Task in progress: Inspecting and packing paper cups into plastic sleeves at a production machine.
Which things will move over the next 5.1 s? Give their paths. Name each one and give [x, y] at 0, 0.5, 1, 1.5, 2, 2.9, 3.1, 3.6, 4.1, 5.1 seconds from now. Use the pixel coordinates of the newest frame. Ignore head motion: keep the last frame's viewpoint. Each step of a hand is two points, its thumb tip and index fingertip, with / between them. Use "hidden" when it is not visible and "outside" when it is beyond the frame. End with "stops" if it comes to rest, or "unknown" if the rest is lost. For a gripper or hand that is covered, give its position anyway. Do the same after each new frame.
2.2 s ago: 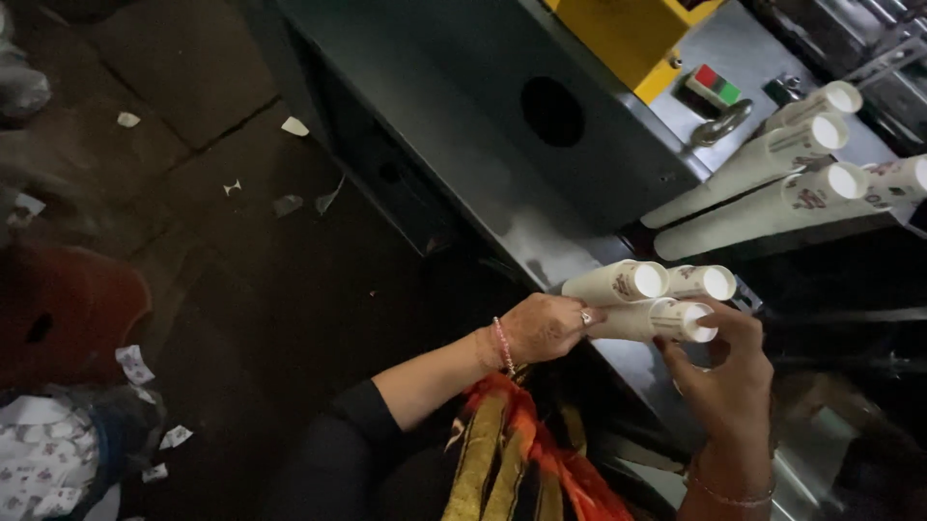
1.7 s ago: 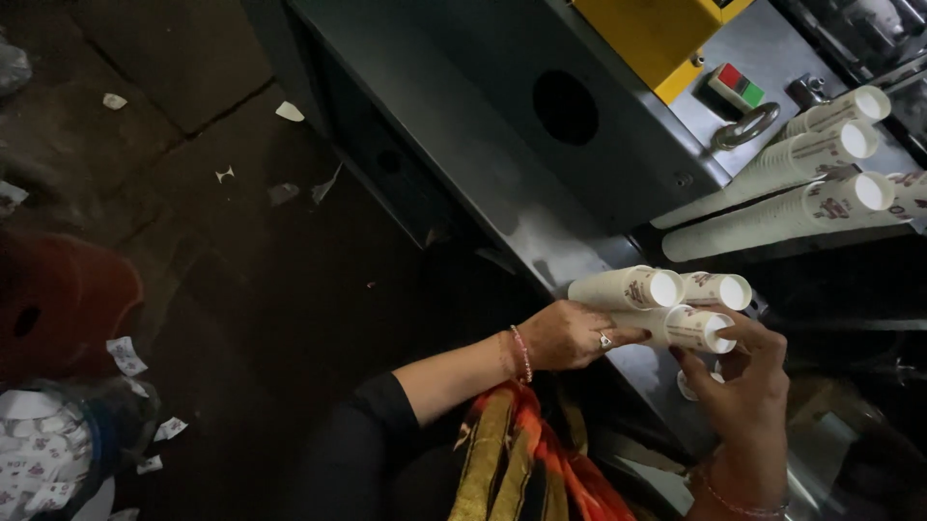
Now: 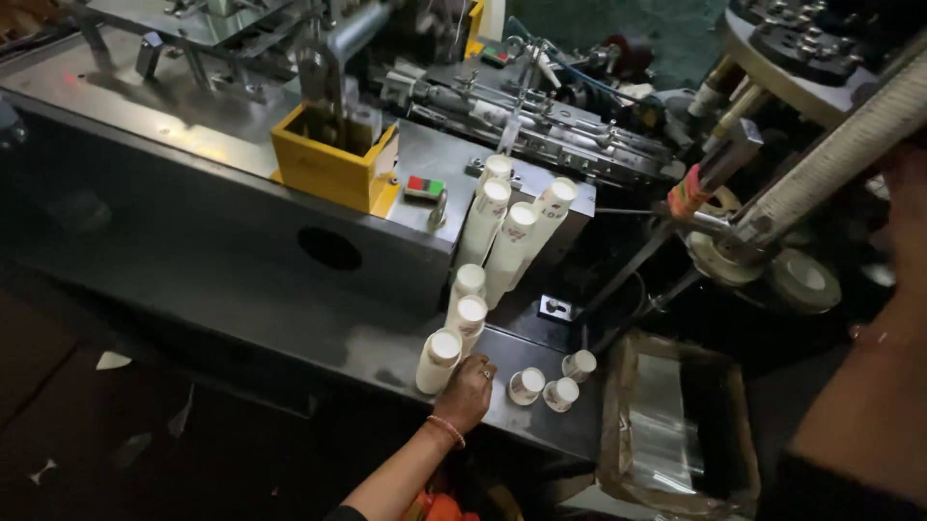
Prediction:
long stack of white paper cups: hidden hidden [769, 282] [514, 384] [508, 362] [509, 347] [507, 348] [526, 341] [535, 373] [513, 382]
small bunch of printed paper cups: [526, 385] [526, 385] [526, 385] [526, 385] [526, 385] [526, 385] [526, 385] [526, 385] [539, 366] [573, 318]
left hand: [489, 379]/[495, 371] [495, 382]/[499, 374] [493, 377]/[503, 375] [422, 380]/[415, 362] [477, 401]/[462, 371] [451, 388]/[461, 370] [456, 389]/[464, 373] [454, 388]/[464, 375] [483, 404]/[477, 382] [497, 410]/[493, 378]

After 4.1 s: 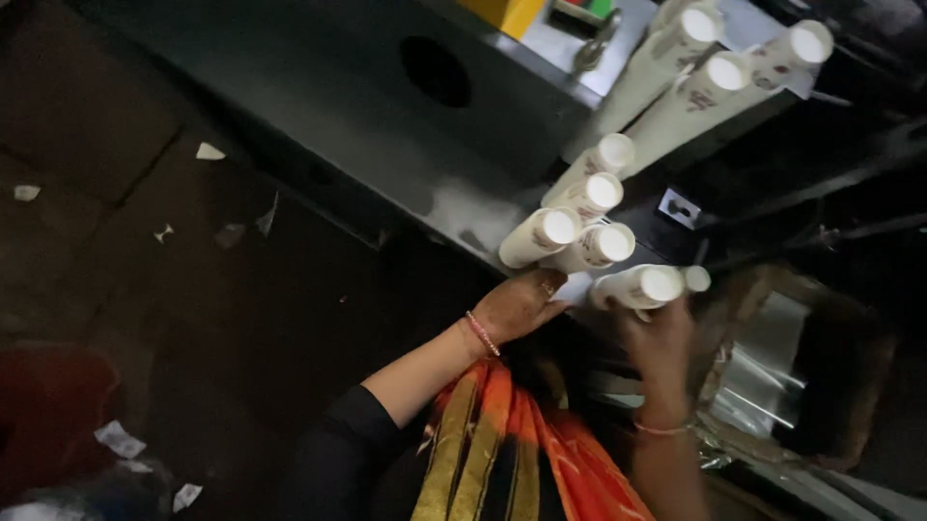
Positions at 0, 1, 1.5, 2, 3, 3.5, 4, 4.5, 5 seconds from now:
long stack of white paper cups: [637, 287] [605, 289] [606, 285] [608, 286] hidden hidden hidden hidden hidden
small bunch of printed paper cups: [645, 273] [725, 237] [542, 22] stops
tall stack of printed paper cups: [688, 113] [688, 113] [688, 113] [676, 99] [746, 253] [702, 275] [683, 234] [681, 236] [694, 298]
left hand: [567, 306]/[566, 281] [578, 314]/[581, 279] [577, 312]/[581, 276] [578, 309]/[581, 278] [579, 308]/[580, 276] [558, 295]/[549, 285] [536, 282]/[542, 273] [551, 273]/[565, 262] [535, 288]/[545, 276]
right hand: [611, 298]/[641, 277] [735, 245]/[750, 240] [566, 10]/outside [627, 156]/[647, 145] [633, 297]/[646, 265] [616, 288]/[637, 241] [594, 261]/[614, 226] [590, 263]/[612, 222] [606, 324]/[625, 292]

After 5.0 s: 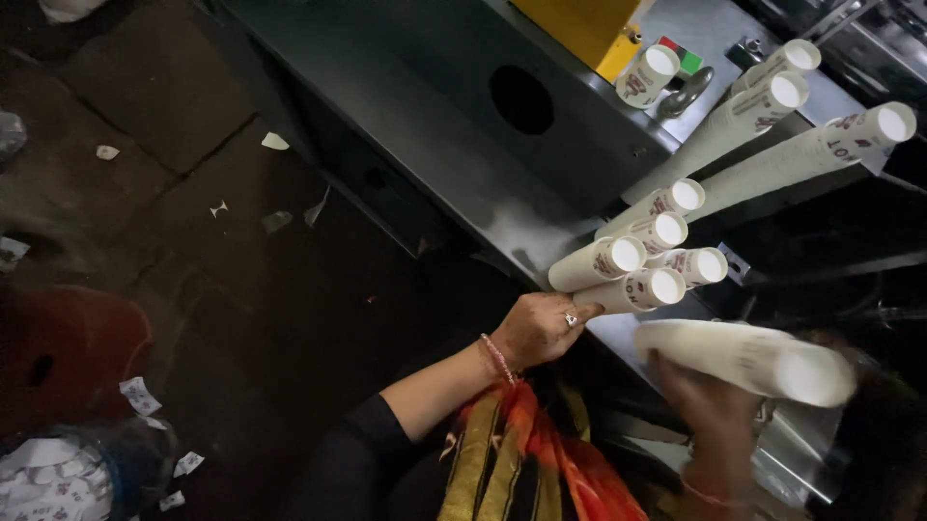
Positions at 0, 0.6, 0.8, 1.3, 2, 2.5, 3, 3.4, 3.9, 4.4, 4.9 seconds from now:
tall stack of printed paper cups: [746, 359] [673, 323] [677, 324] [701, 323] [729, 321] [854, 287] outside hidden hidden hidden hidden
stack of paper cups printed HOT: [804, 159] [804, 159] [804, 159] [804, 159] [804, 159] [804, 159] [789, 157] [845, 208] [764, 346] [719, 312] [723, 298]
left hand: [587, 319]/[599, 309] [607, 339]/[623, 326] [621, 342]/[645, 329] [626, 342]/[646, 331] [620, 338]/[607, 328] [627, 327]/[626, 321] [624, 332]/[616, 326] [614, 324]/[628, 321] [641, 363]/[645, 333] [594, 325]/[583, 320] [585, 314]/[594, 304]
right hand: [649, 368]/[674, 341] [630, 345]/[643, 322] [670, 358]/[689, 325] [685, 339]/[737, 310] [693, 323]/[737, 311] [773, 287]/[841, 282] [797, 138]/[890, 98] [780, 235]/[870, 183] [705, 360]/[738, 322] [659, 326]/[684, 294] [654, 310]/[678, 279]

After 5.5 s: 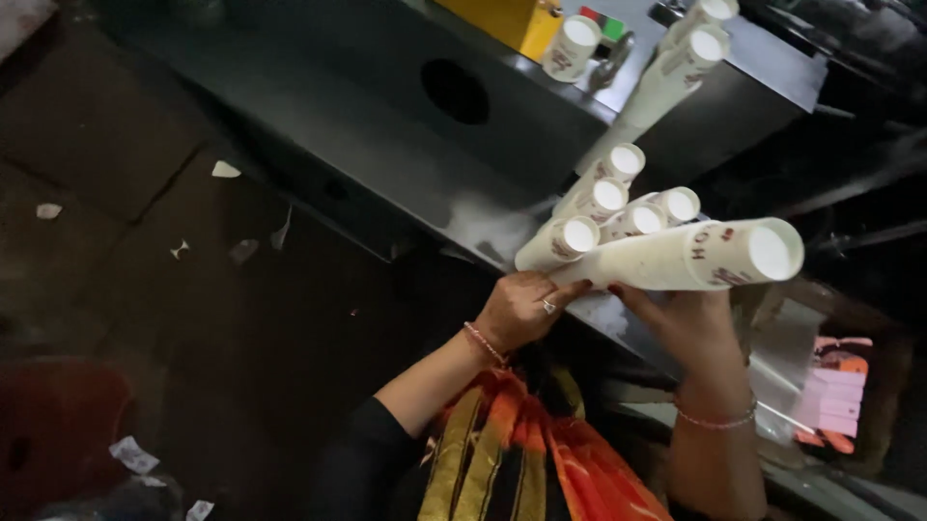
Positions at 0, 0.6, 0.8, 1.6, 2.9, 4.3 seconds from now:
stack of paper cups printed HOT: [678, 258] [782, 298] [736, 330] [625, 287] [653, 305] [635, 293]
left hand: [568, 293]/[588, 280] [562, 283]/[577, 274] [544, 297]/[562, 283] [561, 311]/[574, 299] [619, 327]/[605, 283] [600, 323]/[587, 290]
right hand: [615, 286]/[641, 246] [628, 288]/[654, 252] [626, 320]/[648, 285] [608, 315]/[618, 290] [649, 328]/[676, 280] [622, 312]/[648, 275]

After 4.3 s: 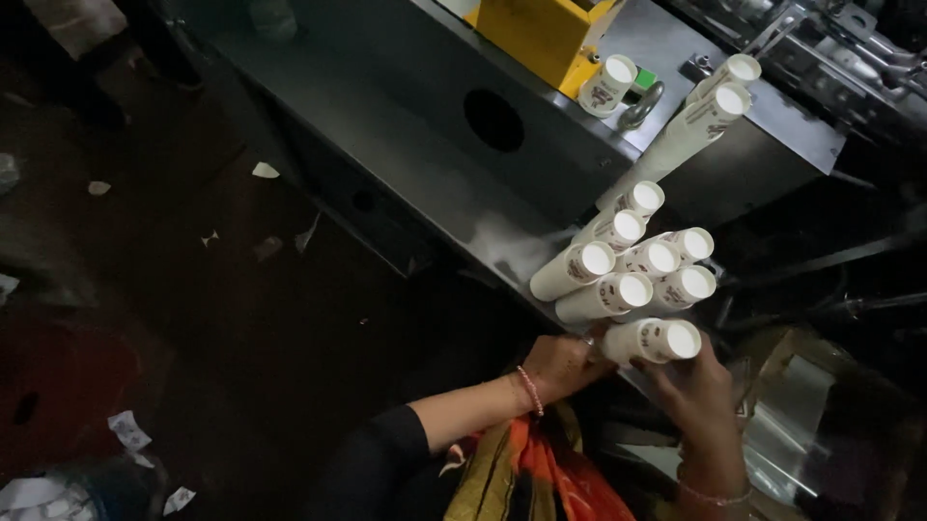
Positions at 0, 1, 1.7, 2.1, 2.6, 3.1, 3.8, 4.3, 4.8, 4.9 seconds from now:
stack of paper cups printed HOT: [649, 342] [642, 334] [654, 321] [635, 330] [638, 339] [638, 339] [565, 421] [586, 431] [598, 429] [594, 432]
a few nested paper cups: hidden hidden [685, 315] [759, 255] [725, 97] [733, 116] stops
left hand: [613, 366]/[602, 333] [605, 355]/[628, 342] [618, 343]/[629, 332] [594, 350]/[608, 336] [563, 359]/[579, 345] [554, 353]/[568, 339] [581, 395]/[590, 386] [581, 422]/[596, 422] [580, 431]/[593, 429] [577, 433]/[591, 430]
right hand: [637, 358]/[664, 325] [650, 345]/[681, 312] [677, 326]/[715, 302] [747, 261]/[795, 239] [711, 125]/[753, 94] [672, 377]/[699, 336] [540, 480]/[535, 453] [627, 422]/[604, 384] stops

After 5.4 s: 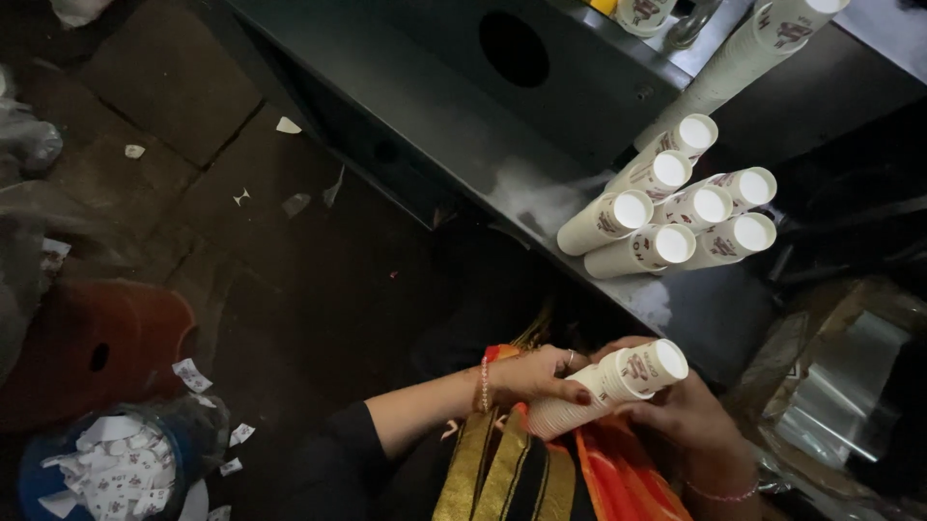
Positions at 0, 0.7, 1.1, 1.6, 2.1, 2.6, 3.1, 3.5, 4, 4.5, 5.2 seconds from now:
stack of paper cups printed HOT: [608, 388] [621, 383] [630, 373] [664, 355] [672, 357] [684, 356] [704, 361] [716, 363] [724, 369] [748, 376] [713, 330]
left hand: [586, 399]/[600, 383] [583, 408]/[592, 385] [588, 392]/[590, 367] [610, 381]/[605, 334] [613, 376]/[613, 321] [615, 376]/[625, 319] [609, 371]/[627, 319] [621, 378]/[626, 321] [611, 363]/[629, 315] [620, 373]/[629, 316] [613, 311]/[614, 282]
right hand: [622, 407]/[616, 350] [628, 400]/[632, 345] [634, 393]/[647, 340] [656, 378]/[671, 330] [653, 364]/[670, 334] [661, 370]/[691, 331] [688, 377]/[718, 334] [649, 362]/[690, 333] [651, 357]/[681, 340] [698, 380]/[724, 346] [648, 334]/[679, 311]

